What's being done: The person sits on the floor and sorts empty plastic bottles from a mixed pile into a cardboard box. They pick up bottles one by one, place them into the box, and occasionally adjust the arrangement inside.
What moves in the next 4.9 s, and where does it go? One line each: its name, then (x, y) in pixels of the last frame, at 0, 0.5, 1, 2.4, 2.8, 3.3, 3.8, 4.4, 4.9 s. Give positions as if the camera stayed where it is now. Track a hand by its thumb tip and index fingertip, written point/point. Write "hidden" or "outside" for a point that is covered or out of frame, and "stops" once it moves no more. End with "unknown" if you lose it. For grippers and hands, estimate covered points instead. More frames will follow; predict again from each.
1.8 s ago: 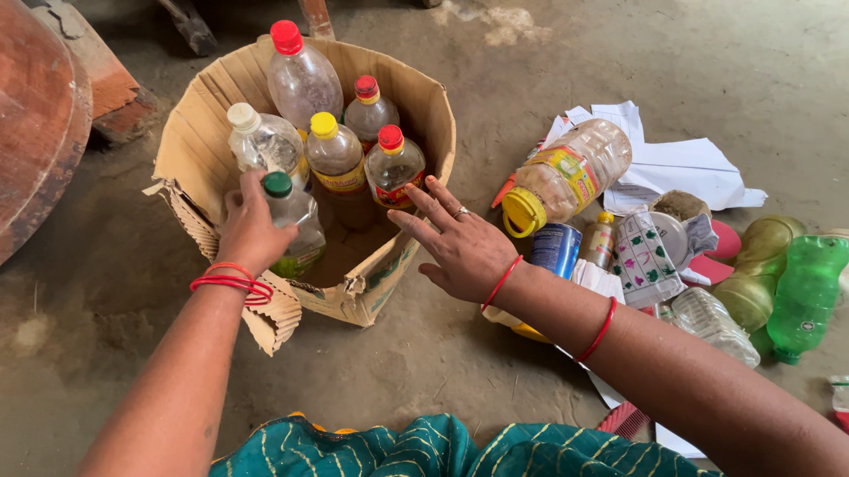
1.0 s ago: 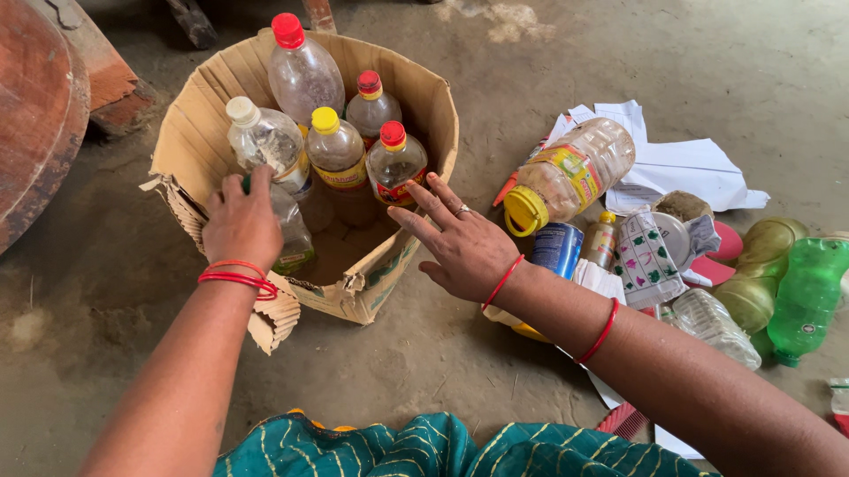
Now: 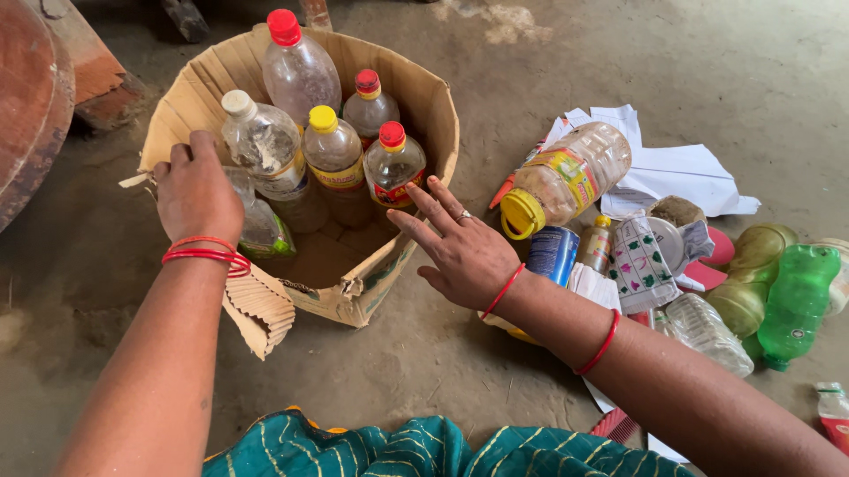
clear bottle with dark green cap: (259, 223) (260, 227) (260, 225) (265, 234) (267, 234) (236, 221) stops
left hand: (216, 182)/(208, 147) (210, 182)/(202, 154) (213, 182)/(208, 161) (245, 190)/(218, 148) (251, 181)/(220, 140) (320, 161)/(295, 114) (440, 186)/(430, 145) (527, 258)/(533, 215) (590, 285)/(603, 246)
right hand: (425, 276)/(393, 211) (425, 277)/(391, 211) (424, 277)/(392, 211) (423, 277)/(391, 211) (424, 276)/(392, 210) (425, 277)/(391, 210) (447, 279)/(428, 214) (563, 290)/(555, 228) (659, 316)/(655, 282)

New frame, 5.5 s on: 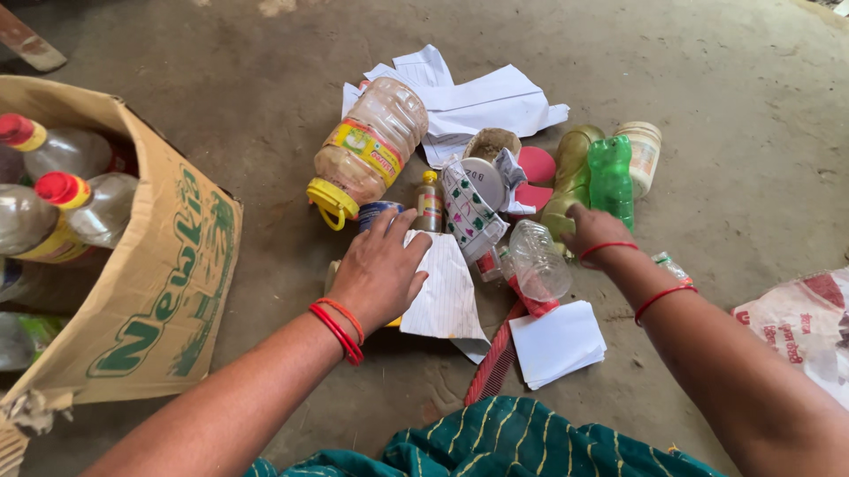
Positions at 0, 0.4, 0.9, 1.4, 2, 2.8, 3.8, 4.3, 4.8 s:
olive-green plastic bottle: (572, 182) (572, 185) (573, 189) (572, 193) (600, 186) (475, 259) hidden hidden outside
bright green soda bottle: (612, 183) (612, 183) (612, 183) (612, 183) (642, 176) (570, 257) stops
left hand: (422, 278)/(423, 240) (425, 272)/(424, 236) (424, 272)/(421, 236) (421, 275)/(420, 233) (390, 299)/(391, 244) (360, 316)/(347, 249) (133, 281)/outside outside outside
right hand: (560, 235)/(570, 216) (557, 250)/(577, 252) (552, 243)/(577, 256) (548, 245)/(576, 253) (602, 214)/(644, 197) (521, 172)/(532, 111) (202, 282)/(188, 121) (128, 342)/(62, 270) (169, 385)/(98, 332)

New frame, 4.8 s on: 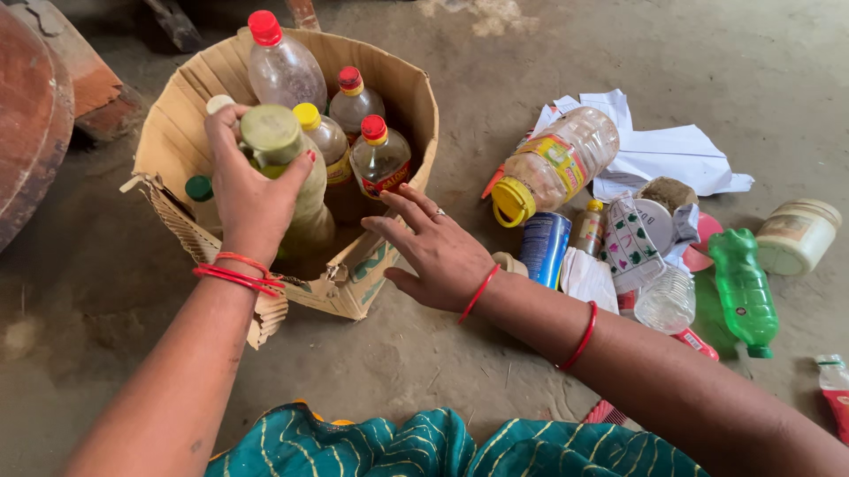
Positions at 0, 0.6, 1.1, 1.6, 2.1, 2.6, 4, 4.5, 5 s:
olive-green plastic bottle: (292, 183) (291, 209) (293, 209) (280, 198) stops
left hand: (309, 155)/(249, 114) (294, 200)/(249, 161) (295, 199)/(252, 145) (306, 185)/(272, 137) (355, 181)/(343, 153) (470, 205)/(464, 188) (537, 282)/(535, 262) (514, 286)/(513, 269) (495, 284)/(493, 270)
right hand: (391, 276)/(366, 218) (400, 282)/(367, 225) (402, 285)/(366, 226) (405, 285)/(364, 225) (420, 284)/(383, 216) (510, 262)/(493, 188) (591, 293)/(583, 254) (550, 304)/(536, 271) (533, 310)/(516, 282)

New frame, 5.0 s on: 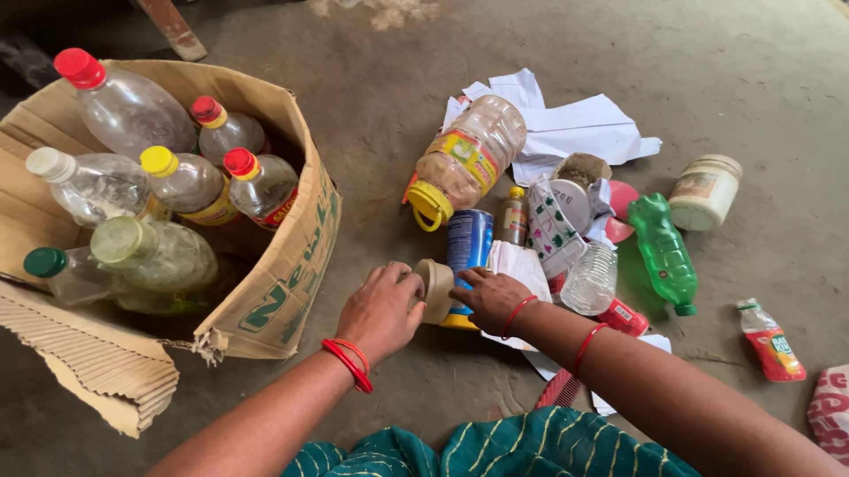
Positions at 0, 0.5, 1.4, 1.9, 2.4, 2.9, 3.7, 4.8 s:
large clear jar with yellow lid: (468, 156) (468, 156) (468, 156) (474, 155) (475, 150) (495, 152) (498, 154) (260, 146)
left hand: (421, 307)/(417, 293) (420, 291)/(415, 278) (397, 291)/(392, 281) (397, 291)/(392, 280) (394, 287)/(389, 277) (416, 290)/(411, 278) (443, 258)/(419, 191) (282, 259)/(79, 163)
right hand: (473, 320)/(452, 294) (470, 292)/(454, 261) (455, 257)/(437, 236) (444, 247)/(433, 231) (455, 225)/(456, 221) (553, 116)/(555, 116) (631, 110)/(611, 129) (419, 68)/(391, 75)

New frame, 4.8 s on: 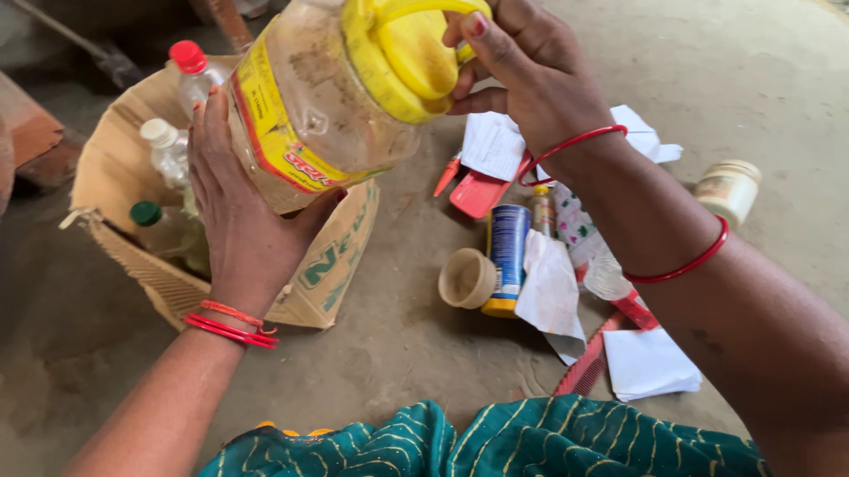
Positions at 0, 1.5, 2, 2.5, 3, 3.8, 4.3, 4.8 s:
olive-green plastic bottle: (198, 246) (227, 224) (228, 227) (227, 233) (214, 228) (167, 208) stops
large clear jar with yellow lid: (338, 95) (300, 144) (292, 154) (290, 156) (296, 158) (309, 148) (312, 145) (321, 143)
torn cardboard box: (228, 205) (228, 205) (228, 205) (228, 205) (228, 205) (228, 205) (233, 201) (242, 196)
left hand: (345, 195)/(215, 91) (238, 211)/(210, 169) (220, 209)/(201, 173) (215, 210)/(212, 182) (235, 129)/(160, 68) (323, 109)/(247, 55) (330, 118)/(247, 69) (344, 129)/(267, 76)
right hand: (478, 20)/(452, 32) (373, 27)/(373, 47) (322, 38)/(325, 59) (313, 68)/(332, 58) (337, 82)/(351, 60) (370, 186)/(396, 142) (362, 169)/(381, 165) (366, 166)/(368, 170)

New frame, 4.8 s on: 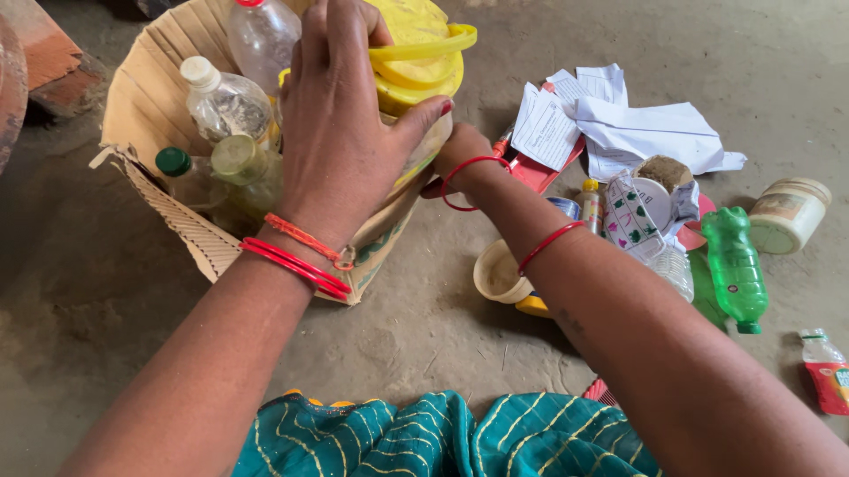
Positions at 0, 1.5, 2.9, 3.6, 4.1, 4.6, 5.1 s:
olive-green plastic bottle: (249, 176) (328, 204) (337, 221) (344, 232) (341, 231) (366, 247) (359, 240)
large clear jar with yellow lid: (398, 113) (420, 167) (407, 185) (403, 203) (400, 207) (407, 200) (405, 203)
torn cardboard box: (276, 156) (342, 162) stops
left hand: (440, 102)/(373, 25) (331, 177)/(295, 145) (330, 217)/(331, 166) (343, 236)/(339, 191) (344, 242)/(330, 196) (353, 251)/(363, 217) (349, 245)/(366, 207)
right hand: (421, 142)/(420, 147) (432, 169)/(413, 97) (429, 194)/(396, 137) (427, 215)/(386, 165) (426, 224)/(383, 176) stops

